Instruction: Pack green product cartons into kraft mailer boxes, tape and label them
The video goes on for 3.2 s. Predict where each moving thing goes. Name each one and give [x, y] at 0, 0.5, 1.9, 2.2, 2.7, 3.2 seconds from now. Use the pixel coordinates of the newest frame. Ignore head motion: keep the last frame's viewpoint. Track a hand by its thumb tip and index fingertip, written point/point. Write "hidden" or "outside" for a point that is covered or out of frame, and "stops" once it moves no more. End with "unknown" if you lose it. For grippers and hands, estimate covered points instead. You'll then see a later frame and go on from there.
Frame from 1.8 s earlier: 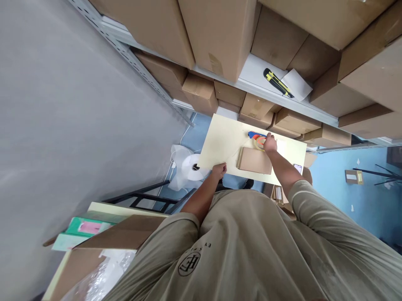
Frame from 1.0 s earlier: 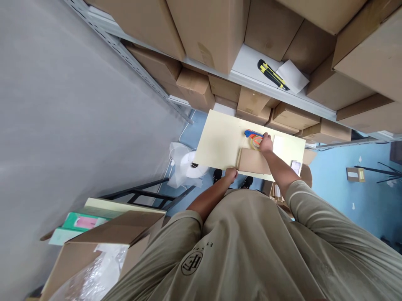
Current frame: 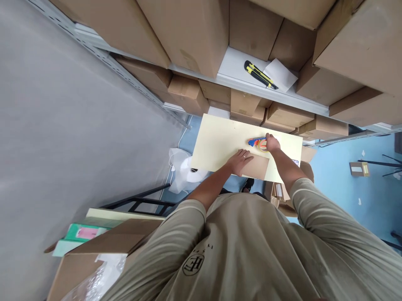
small kraft mailer box: [252, 166] [246, 161] [241, 152] [245, 156] [243, 156] [232, 151]
blue and orange tape dispenser: [259, 144] [278, 150] [264, 172] [266, 173] [271, 172] [272, 178]
left hand: [243, 175]/[254, 159] [233, 172]/[243, 155] [247, 162]/[232, 148] [243, 179]/[245, 157] [235, 165]/[251, 167] [230, 164]/[244, 146]
right hand: [268, 143]/[266, 138] [287, 153]/[285, 147] [268, 179]/[267, 171] [271, 179]/[270, 171] [276, 179]/[275, 171] [274, 182]/[275, 175]

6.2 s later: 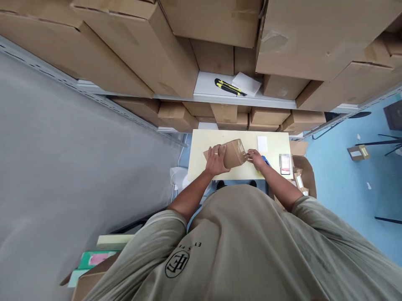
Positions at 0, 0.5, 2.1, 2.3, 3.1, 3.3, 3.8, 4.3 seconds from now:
small kraft mailer box: [227, 156] [228, 164] [257, 170] [255, 169] [248, 163] [245, 158] stops
left hand: [229, 168]/[226, 145] [233, 169]/[229, 145] [245, 168]/[240, 159] [243, 169]/[236, 158] [231, 168]/[236, 148] [234, 169]/[236, 148] [217, 180]/[205, 165] [207, 178]/[192, 165]
right hand: [247, 151]/[247, 151] [238, 153]/[242, 136] [247, 167]/[245, 165] [240, 173]/[240, 168] [266, 177]/[266, 170] [271, 167]/[271, 163] [265, 149]/[270, 147] unknown

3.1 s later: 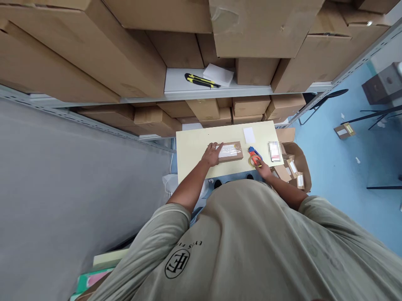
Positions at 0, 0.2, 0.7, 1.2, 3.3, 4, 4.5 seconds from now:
folded stack of white labels: [249, 135] [249, 135] [249, 135] hidden [243, 142] [239, 148] [236, 148]
left hand: [220, 164]/[222, 143] [223, 164]/[221, 143] [206, 177]/[190, 164] [195, 177]/[176, 166] [250, 158]/[247, 141] [242, 149]/[238, 145] [239, 148]/[234, 145]
right hand: [255, 166]/[255, 160] [259, 155]/[259, 152] [251, 139]/[257, 137] unknown

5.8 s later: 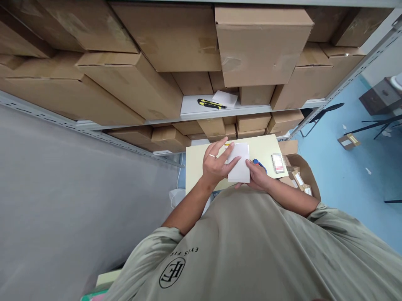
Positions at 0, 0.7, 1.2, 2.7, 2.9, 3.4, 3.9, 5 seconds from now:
folded stack of white labels: [238, 162] [243, 165] [243, 166] [268, 134] [266, 134] [265, 132] [264, 134] [267, 131]
single white label: hidden hidden hidden [240, 154] [242, 153] [245, 156] [243, 155] [232, 137]
left hand: [240, 158]/[233, 145] [244, 159]/[236, 149] [241, 154]/[238, 156] [241, 161]/[235, 154] [246, 161]/[240, 154] [254, 159]/[252, 154] [254, 156]/[248, 152] [252, 148]/[250, 148]
right hand: [240, 157]/[231, 158] [245, 161]/[235, 161] [245, 160]/[235, 162] [261, 135]/[261, 128] [259, 136]/[262, 128] [259, 133]/[261, 131] [259, 134]/[261, 131] [250, 140]/[259, 129]

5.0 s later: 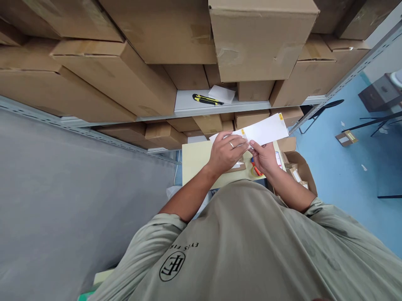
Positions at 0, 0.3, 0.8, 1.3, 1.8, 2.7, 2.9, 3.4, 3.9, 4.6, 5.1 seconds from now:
folded stack of white labels: [266, 130] [267, 131] [264, 137] [260, 138] [251, 140] stops
single white label: [229, 136] [237, 138] [214, 139] [222, 145] [232, 150] [235, 155] [235, 154] [242, 142] [244, 141] stops
left hand: [251, 148]/[248, 148] [247, 145]/[243, 147] [208, 125]/[205, 131] [214, 136]/[209, 142] [224, 142]/[222, 148] [220, 149]/[224, 153] [222, 150]/[223, 152] [237, 163]/[233, 158] [233, 157]/[233, 157] [233, 153]/[229, 156] [236, 158]/[227, 158]
right hand: [249, 139]/[257, 128] [249, 141]/[259, 128] [255, 148]/[262, 141] unknown

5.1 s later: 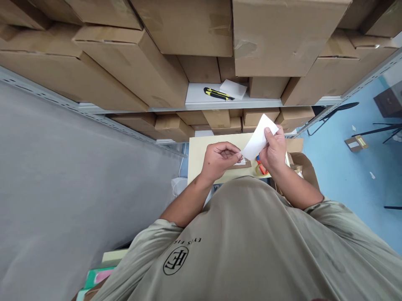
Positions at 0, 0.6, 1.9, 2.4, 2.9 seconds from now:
single white label: [259, 138] [238, 149] [250, 162] stops
left hand: [247, 154]/[238, 154] [229, 146]/[221, 147] [240, 149]/[237, 154] [239, 147]/[236, 155] [243, 152]/[233, 156]
right hand: [266, 125]/[269, 130] [264, 178]/[254, 157] [242, 158]/[250, 153] [241, 158]/[249, 153] [239, 158]/[246, 151]

